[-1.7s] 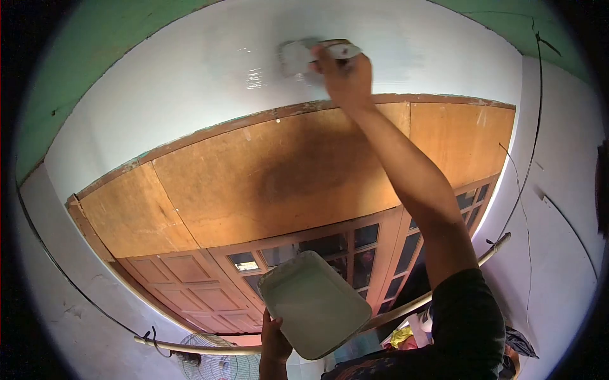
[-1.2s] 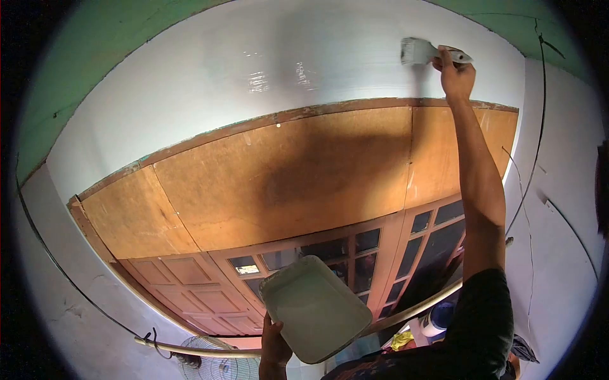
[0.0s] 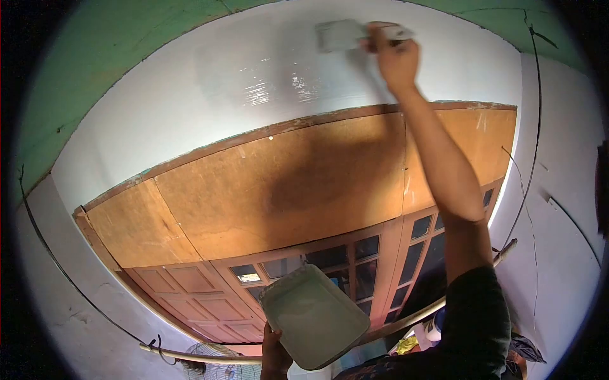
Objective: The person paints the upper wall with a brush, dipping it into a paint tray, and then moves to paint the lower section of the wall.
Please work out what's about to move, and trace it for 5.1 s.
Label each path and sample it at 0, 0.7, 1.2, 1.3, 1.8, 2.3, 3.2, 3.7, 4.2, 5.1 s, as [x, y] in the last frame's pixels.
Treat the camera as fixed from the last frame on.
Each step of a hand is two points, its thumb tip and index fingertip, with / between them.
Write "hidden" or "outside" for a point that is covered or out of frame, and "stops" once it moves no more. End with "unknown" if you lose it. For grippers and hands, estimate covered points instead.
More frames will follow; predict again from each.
white paintbrush: [360, 35] [445, 73] [291, 97] [261, 101] [397, 76] [264, 95] [329, 93] [352, 91] [379, 90] [407, 83]
right hand: [371, 30]/[370, 32] [447, 70]/[450, 71] [285, 103]/[290, 95] [258, 105]/[261, 98] [400, 73]/[400, 73] [277, 87]/[276, 89] [334, 87]/[335, 87] [358, 86]/[358, 87] [385, 85]/[386, 85] [417, 80]/[417, 81]

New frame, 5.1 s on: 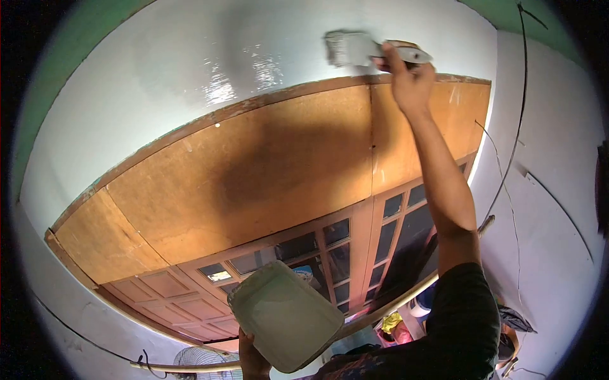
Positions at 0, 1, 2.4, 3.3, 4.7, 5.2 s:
white paintbrush: [373, 51] [364, 48] [316, 30] [283, 35] [415, 41] [303, 20]
right hand: [386, 48]/[385, 49] [367, 54]/[370, 43] [321, 24]/[320, 26] [280, 36]/[284, 29] [423, 38]/[422, 40] [317, 14]/[315, 16]

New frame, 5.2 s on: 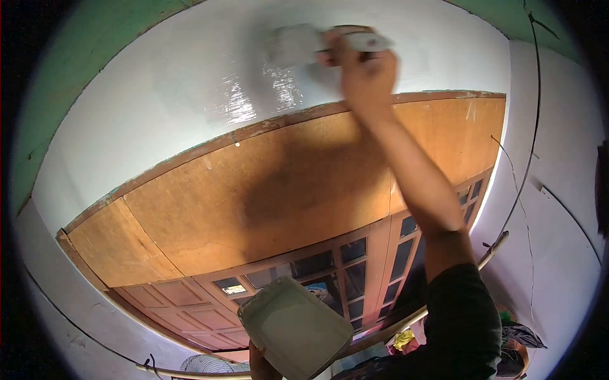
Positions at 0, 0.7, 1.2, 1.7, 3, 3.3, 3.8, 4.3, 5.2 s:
white paintbrush: [322, 43] [427, 41] [355, 36] [410, 22] [207, 2] [117, 69] outside [121, 88] [384, 33]
right hand: [336, 36]/[333, 37] [437, 37]/[434, 38] [363, 31]/[360, 35] [425, 18]/[420, 19] [202, 20]/[204, 7] [120, 74]/[126, 64] outside [126, 94]/[126, 81] [378, 35]/[384, 25]

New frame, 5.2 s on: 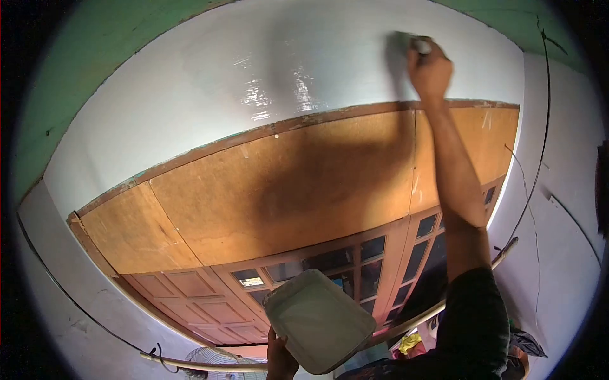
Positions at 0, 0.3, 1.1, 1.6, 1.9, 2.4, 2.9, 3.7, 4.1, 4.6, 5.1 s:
white paintbrush: [417, 45] [201, 98] [478, 76] [357, 177] [334, 269] [354, 299] [282, 350] outside outside outside outside
rectangular plastic paint tray: [319, 320] [321, 324] [318, 321] [315, 324] [304, 321] [303, 326] [248, 374] outside outside outside outside
left hand: [283, 335]/[283, 320] [288, 340]/[286, 322] [283, 333]/[288, 323] [275, 337]/[286, 323] [271, 336]/[280, 326] [274, 350]/[268, 328] outside outside outside outside outside
right hand: [412, 46]/[418, 38] [208, 98]/[210, 88] [483, 74]/[481, 75] [375, 171]/[374, 171] [341, 257]/[340, 256] [371, 288]/[369, 285] [299, 335]/[297, 331] outside outside outside outside

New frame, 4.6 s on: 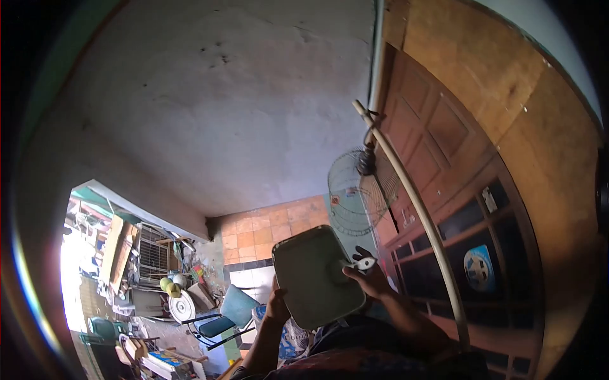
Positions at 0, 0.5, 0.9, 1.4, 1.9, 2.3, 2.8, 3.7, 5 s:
white paintbrush: [352, 266] [345, 273] [338, 274] [342, 276] [341, 270] [338, 249] [335, 242] [330, 241] [320, 230]
rectangular plastic paint tray: [318, 276] [311, 279] [304, 278] [308, 281] [309, 280] [315, 252] [318, 246] [315, 245] [306, 234]
left hand: [285, 291]/[290, 269] [268, 286]/[280, 274] [279, 301]/[286, 296] [291, 305]/[292, 301] [316, 307]/[307, 303] [320, 297]/[310, 298] [317, 296]/[302, 291] [339, 292]/[334, 285] [335, 290]/[335, 292]
right hand: [346, 267]/[352, 256] [338, 279]/[339, 263] [332, 277]/[332, 259] [334, 280]/[338, 262] [335, 273]/[336, 258] [333, 254]/[333, 250] [332, 244]/[333, 243] [327, 243]/[327, 242] [319, 231]/[317, 231]

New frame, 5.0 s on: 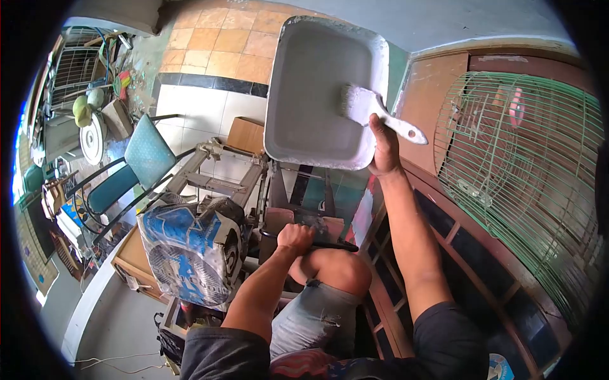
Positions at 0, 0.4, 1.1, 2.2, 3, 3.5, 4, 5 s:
white paintbrush: [378, 112] [362, 104] [371, 154] [376, 166] [403, 233] [422, 218] [427, 151] [429, 120]
rectangular plastic paint tray: [326, 93] [310, 93] [316, 139] [331, 153] [374, 221] [400, 206] [408, 140] [410, 99]
left hand: [308, 235]/[307, 235] [309, 234]/[308, 233] [306, 240]/[308, 230] [306, 239]/[308, 230] [312, 240]/[310, 226] [313, 241]/[310, 226] [306, 240]/[311, 224] [420, 191]/[431, 130]
right hand: [376, 114]/[360, 103] [360, 108]/[345, 96] [367, 160]/[355, 137] [374, 173]/[364, 152] [403, 237]/[394, 219] [423, 221]/[417, 205] [432, 153]/[421, 143] [438, 117]/[430, 107]

